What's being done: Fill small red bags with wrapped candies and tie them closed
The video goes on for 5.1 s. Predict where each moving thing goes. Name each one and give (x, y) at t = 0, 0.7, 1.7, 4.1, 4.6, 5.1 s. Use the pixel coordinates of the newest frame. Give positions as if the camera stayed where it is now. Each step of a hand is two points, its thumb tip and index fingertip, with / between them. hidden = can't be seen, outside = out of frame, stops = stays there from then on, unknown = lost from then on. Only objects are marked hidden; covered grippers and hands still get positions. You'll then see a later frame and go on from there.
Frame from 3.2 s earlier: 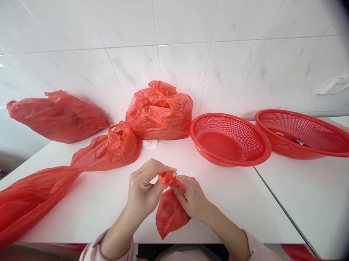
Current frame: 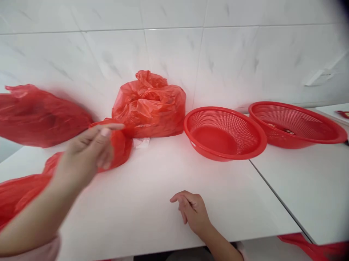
red plastic colander basket: (225, 134) (225, 134) (225, 134) (279, 126) (266, 128) (266, 128)
red bag holding spare bags: (113, 147) (113, 147) (113, 147) (113, 147) (113, 147) (102, 151)
left hand: (109, 128)/(120, 126) (190, 177)/(186, 173) (177, 170)/(181, 165) (243, 133)/(242, 135) (187, 149)/(189, 150) (85, 149)/(84, 150)
right hand: (180, 195)/(170, 204) (216, 181)/(180, 175) (209, 176)/(180, 168) unknown

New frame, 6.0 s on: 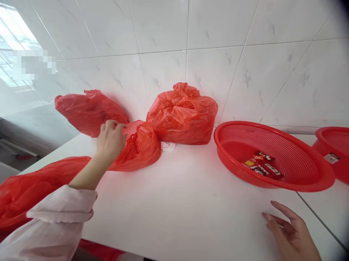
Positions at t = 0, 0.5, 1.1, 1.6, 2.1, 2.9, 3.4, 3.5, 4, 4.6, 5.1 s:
red bag holding spare bags: (136, 147) (129, 139) (118, 151) stops
small red plastic bag: hidden (120, 113) (90, 86) (203, 179) (213, 187) (210, 211) (216, 202) (218, 199) (244, 224) (239, 217) (228, 209)
red LOVE candy packet: (256, 167) (256, 167) (256, 167) (256, 167) (256, 167) (256, 167) (256, 167) (256, 167) (256, 167) (258, 142) (229, 195)
left hand: (127, 134)/(126, 128) (122, 120)/(119, 123) (92, 96)/(85, 80) (208, 177)/(211, 190) (175, 186)/(172, 189) (192, 189)/(185, 188) (180, 191)/(185, 174) (180, 188)/(185, 169) (199, 191)/(212, 174) (201, 181)/(202, 169) (202, 185)/(203, 169)
right hand: (265, 215)/(272, 203) (266, 217)/(270, 205) (266, 217)/(268, 206) (216, 204)/(224, 174) (265, 181)/(252, 174) (220, 199)/(208, 192) (244, 225)/(224, 193) (244, 227)/(223, 191) (257, 161)/(250, 148) (259, 149)/(255, 133) (246, 204)/(228, 189)

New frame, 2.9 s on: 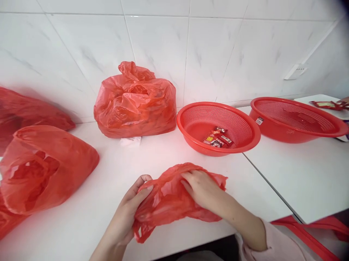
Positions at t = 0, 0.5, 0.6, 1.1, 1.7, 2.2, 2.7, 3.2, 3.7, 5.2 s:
small red plastic bag: (177, 197) (185, 184) (186, 181) (205, 197) (201, 192) (192, 189) (194, 186) stops
red LOVE candy packet: (213, 141) (213, 141) (213, 141) (213, 141) (210, 120) (193, 177) (190, 178) stops
red candy with rectangular white label: (226, 140) (226, 140) (226, 140) (226, 140) (226, 140) (226, 140) (227, 140) (198, 152) (170, 184) (170, 184)
red and white wrapped candy: hidden hidden hidden hidden hidden (215, 128) (215, 128) (215, 128) (213, 132) (193, 148)
left hand: (153, 185)/(148, 185) (149, 187)/(153, 168) (148, 185)/(152, 163) (164, 183)/(176, 161) (165, 172)/(168, 159) (166, 176)/(168, 158) (168, 175)/(173, 158) (163, 170)/(165, 154) (162, 170)/(161, 152) (162, 169)/(162, 152)
right hand: (186, 182)/(177, 178) (208, 195)/(191, 173) (208, 196)/(190, 172) (212, 137)/(207, 127) (211, 126)/(208, 112) (205, 180)/(190, 171) (222, 146)/(218, 139) (199, 152)/(197, 147) (216, 136)/(209, 130) (197, 140)/(200, 141)

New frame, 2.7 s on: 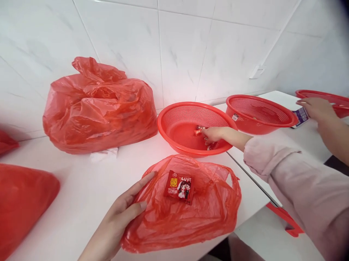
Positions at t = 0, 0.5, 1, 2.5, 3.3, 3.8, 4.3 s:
red candy with rectangular white label: (209, 141) (184, 161) (157, 201) stops
red and white wrapped candy: (198, 132) (198, 132) (196, 134) (177, 157) (165, 185) stops
dark red candy with heart label: (203, 132) (203, 132) hidden hidden (196, 132) (178, 199) (178, 199)
small red wrapped candy: (209, 149) (209, 149) (209, 149) (209, 149) (209, 149) (209, 149) (196, 137)
left hand: (151, 199)/(156, 174) (144, 194)/(147, 169) (143, 194)/(142, 168) (143, 193)/(142, 167) unknown
right hand: (206, 147)/(202, 140) (183, 166)/(181, 159) (200, 137)/(192, 132) (181, 150)/(184, 150) (195, 138)/(194, 136) (202, 144)/(199, 140) (193, 144)/(196, 141)

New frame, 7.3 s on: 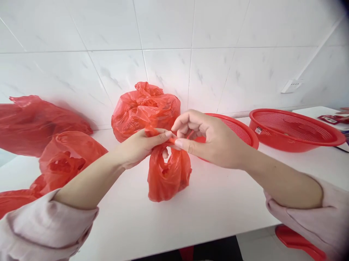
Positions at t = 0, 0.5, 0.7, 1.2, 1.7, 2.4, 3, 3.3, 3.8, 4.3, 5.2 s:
small red plastic bag: (168, 169) (173, 175) (173, 182) (181, 172) (188, 176) (188, 178) (184, 187) (170, 186) (181, 198) (179, 172) (185, 185)
left hand: (175, 135)/(176, 147) (162, 151)/(174, 144) (170, 151)/(182, 140) (151, 166)/(158, 168) (180, 148)/(187, 154) (183, 189)/(187, 182) (177, 160)/(181, 167) (166, 154)/(169, 160) (187, 167)/(189, 176) (174, 153)/(179, 153) (175, 165)/(169, 159)
right hand: (179, 134)/(177, 129) (176, 146)/(165, 145) (180, 149)/(176, 153) (211, 145)/(212, 152) (178, 133)/(182, 146) (190, 110)/(202, 126) (184, 119)/(184, 132) (193, 125)/(200, 138) (168, 130)/(166, 142) (183, 149)/(181, 145) (181, 170)/(180, 169)

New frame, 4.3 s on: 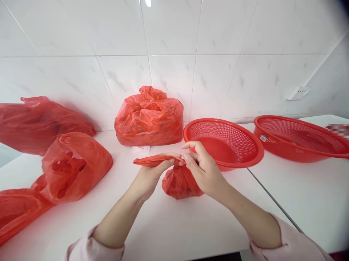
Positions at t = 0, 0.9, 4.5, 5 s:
small red plastic bag: (181, 179) (186, 194) hidden hidden
left hand: (176, 159)/(182, 160) (177, 172)/(171, 166) (66, 161)/(71, 166) unknown
right hand: (186, 156)/(183, 152) (183, 178)/(181, 176) (185, 193)/(187, 201) (185, 193)/(188, 203)

